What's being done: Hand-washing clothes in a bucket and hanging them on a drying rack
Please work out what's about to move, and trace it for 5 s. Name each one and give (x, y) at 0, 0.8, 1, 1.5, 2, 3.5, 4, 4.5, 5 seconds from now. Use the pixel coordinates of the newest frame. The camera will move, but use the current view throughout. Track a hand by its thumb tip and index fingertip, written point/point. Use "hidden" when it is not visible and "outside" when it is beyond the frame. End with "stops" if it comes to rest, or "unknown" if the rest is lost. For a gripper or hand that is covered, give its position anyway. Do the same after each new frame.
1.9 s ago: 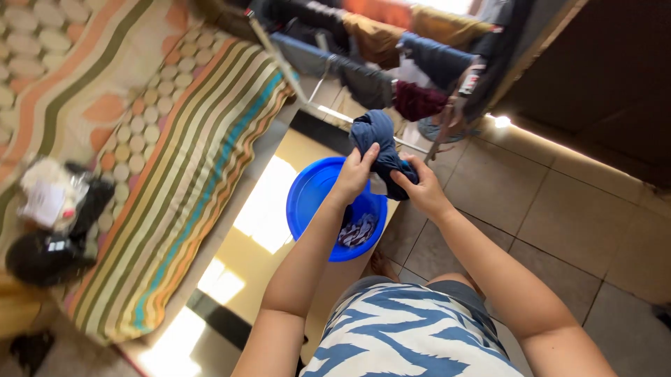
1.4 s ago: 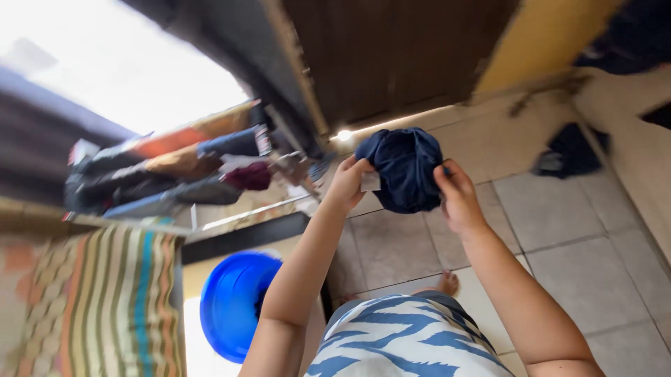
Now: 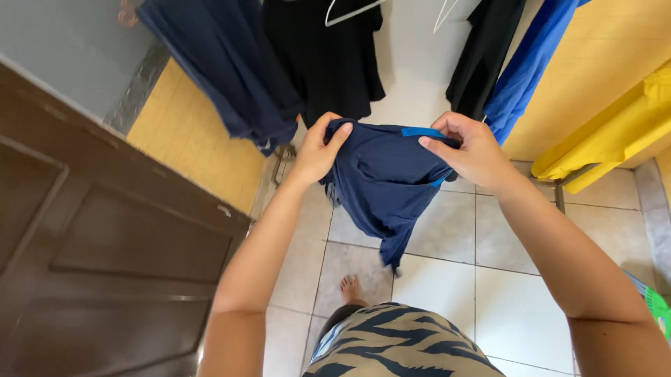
navy T-shirt with blue collar trim: (386, 180) (327, 140) (328, 136) (363, 137) (351, 139) (365, 118) (368, 109) (363, 114) (366, 94)
left hand: (349, 125)/(348, 125) (281, 60)/(276, 64) (283, 72)/(267, 72) (300, 101)/(300, 97) (369, 102)/(356, 117) (324, 88)/(319, 98) (348, 89)/(331, 89) (343, 98)/(337, 66) (291, 47)/(289, 59)
right hand: (425, 142)/(429, 138) (403, 140)/(402, 128) (389, 160)/(405, 110) (444, 102)/(431, 82) (358, 84)/(364, 69) (421, 100)/(423, 79) (414, 119)/(408, 103) (398, 101)/(402, 98) (473, 63)/(443, 59)

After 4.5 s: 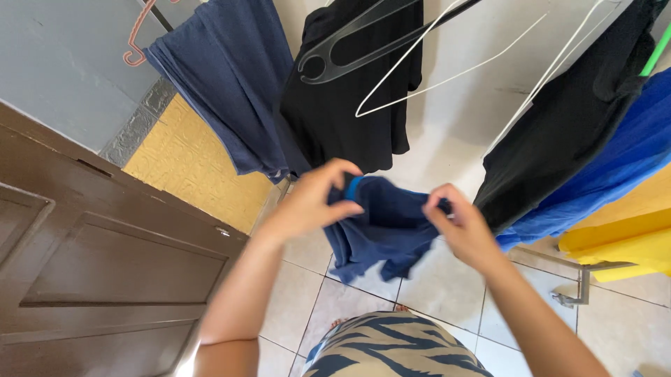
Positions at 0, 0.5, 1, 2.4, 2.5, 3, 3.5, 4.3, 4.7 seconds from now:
navy T-shirt with blue collar trim: (380, 225) (386, 218) (415, 234) (448, 238) (449, 240) (441, 243) (407, 241) (290, 305) (257, 335)
black plastic hanger: (372, 34) (372, 34) (372, 34) (408, 4) outside (406, 56) (235, 170) (298, 213) (308, 275)
white wire hanger: (435, 61) (435, 61) (465, 31) (536, 87) stops
left hand: (359, 211)/(357, 171) (305, 149)/(301, 158) (398, 78)/(402, 60) outside outside (423, 39)/(436, 18) (211, 121)/(254, 148) (213, 260)/(239, 232) (204, 274)/(225, 262)
right hand: (424, 209)/(429, 208) (527, 210)/(490, 193) (465, 222)/(430, 190) (484, 226)/(455, 204) (484, 225)/(455, 204) (475, 223)/(448, 199) (445, 235)/(412, 199) (330, 287)/(332, 303) (302, 316)/(238, 274)

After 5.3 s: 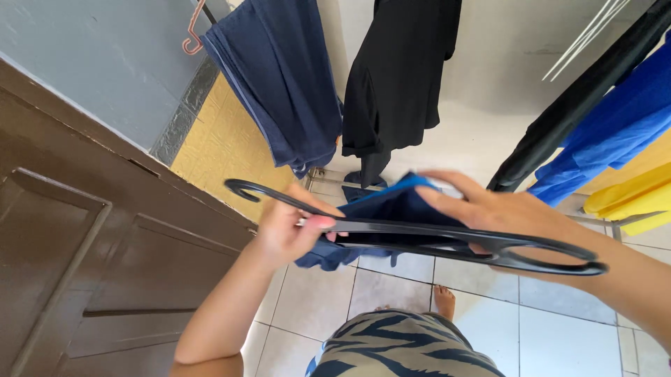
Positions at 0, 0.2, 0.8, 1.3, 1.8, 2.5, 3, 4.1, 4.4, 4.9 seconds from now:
navy T-shirt with blue collar trim: (383, 215) (384, 211) (383, 249) (407, 223) (470, 211) (486, 213) (467, 147) (479, 56) stops
black plastic hanger: (419, 236) (405, 220) (404, 192) (425, 167) (486, 157) (502, 144) (504, 35) outside stops
white wire hanger: (582, 40) (582, 40) (582, 40) (582, 40) (582, 40) (582, 40) (582, 40) (582, 40) outside (583, 1)
white wire hanger: (592, 40) (592, 40) (592, 40) (592, 40) (592, 40) (592, 40) (592, 40) (592, 40) (592, 40) (591, 22)
black T-shirt on green hanger: (577, 105) (577, 105) (577, 105) (577, 105) (577, 105) (577, 105) (577, 105) (620, 41) (636, 56) outside
left hand: (332, 216)/(344, 218) (335, 219)/(333, 213) (392, 209)/(374, 191) (397, 165)/(407, 132) (414, 150)/(427, 144) (434, 128)/(438, 114) (515, 143)/(497, 100) (584, 58)/(607, 20) (565, 32)/outside (611, 10)/(625, 3)
right hand: (474, 239)/(414, 186) (489, 209)/(416, 179) (456, 207)/(410, 160) (499, 191)/(480, 172) (521, 186)/(507, 166) (541, 188)/(516, 151) (495, 78)/(489, 40) (589, 14)/outside (655, 59)/outside (639, 52)/outside

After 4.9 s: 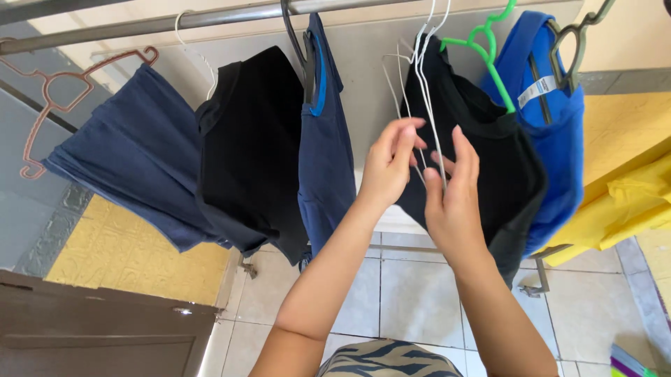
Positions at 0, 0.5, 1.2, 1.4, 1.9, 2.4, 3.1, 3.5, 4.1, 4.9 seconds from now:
white wire hanger: (409, 105) (390, 116) (364, 101) (371, 95) (370, 114) hidden hidden hidden hidden hidden
white wire hanger: (430, 115) (416, 114) (432, 111) (446, 135) (458, 177) (438, 134) outside outside outside outside
left hand: (409, 129)/(422, 121) (394, 113)/(402, 97) (367, 113)/(368, 94) (372, 119)/(363, 101) (397, 186)/(369, 145) (322, 364)/(326, 338) outside outside outside outside
right hand: (432, 172)/(460, 131) (447, 163)/(442, 134) (473, 175)/(469, 141) (490, 210)/(484, 177) (501, 255)/(495, 224) (423, 305)/(427, 305) outside outside outside outside

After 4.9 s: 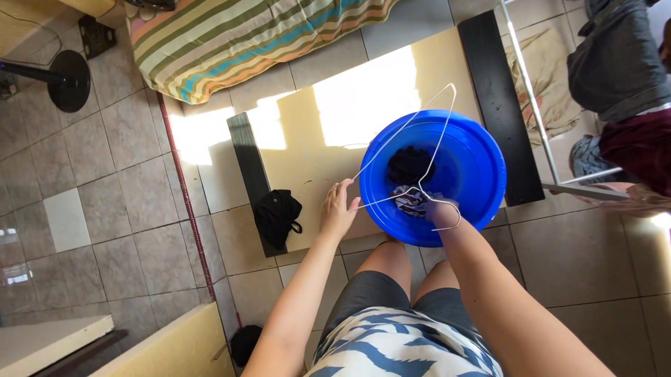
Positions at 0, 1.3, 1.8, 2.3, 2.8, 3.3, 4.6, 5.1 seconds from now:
white wire hanger: (414, 162) (400, 171) (400, 173) (410, 148) (409, 139) (408, 142) (313, 181) (313, 181)
maroon and white patterned garment: (411, 201) (443, 201) (442, 210) (448, 218) (454, 220) (441, 229) (437, 209) (434, 178)
left hand: (358, 199)/(352, 180) (342, 178)/(345, 144) (349, 192)/(355, 150) (355, 182)/(350, 153) (353, 188)/(354, 146) (356, 197)/(357, 151) (385, 196)/(362, 150) (415, 179)/(420, 158)
right hand: (421, 210)/(427, 199) (445, 218)/(456, 209) (449, 230)/(458, 220) (449, 235)/(459, 226) (453, 234)/(462, 228) (448, 244)/(455, 235) (448, 225)/(454, 215) (464, 174)/(465, 172)

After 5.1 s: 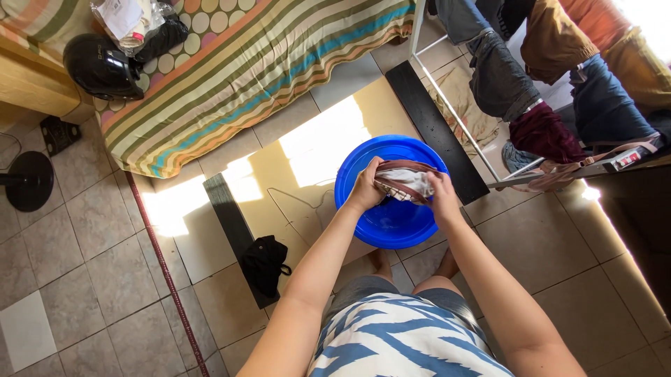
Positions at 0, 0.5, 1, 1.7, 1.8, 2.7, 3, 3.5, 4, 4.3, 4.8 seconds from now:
maroon and white patterned garment: (404, 181) (406, 183) (396, 177) (396, 184) (396, 183) (390, 159) (394, 162) (399, 161) (385, 161) (382, 163) (400, 178)
left hand: (389, 187)/(388, 169) (400, 184)/(400, 151) (405, 194)/(396, 170) (396, 195)/(391, 186) (393, 193)/(391, 182) (401, 165)/(390, 160) (408, 170)/(394, 169) (405, 176)/(393, 168) (403, 172)/(390, 156) (386, 169)/(387, 158) (369, 156)/(373, 157)
right hand: (426, 171)/(426, 171) (417, 162)/(415, 158) (422, 198)/(418, 157) (397, 194)/(398, 176) (395, 196)/(398, 182) (389, 194)/(406, 164) (379, 199)/(385, 162) (362, 198)/(374, 172) (374, 195)/(391, 178) (394, 181)/(399, 174) (445, 158)/(454, 154)

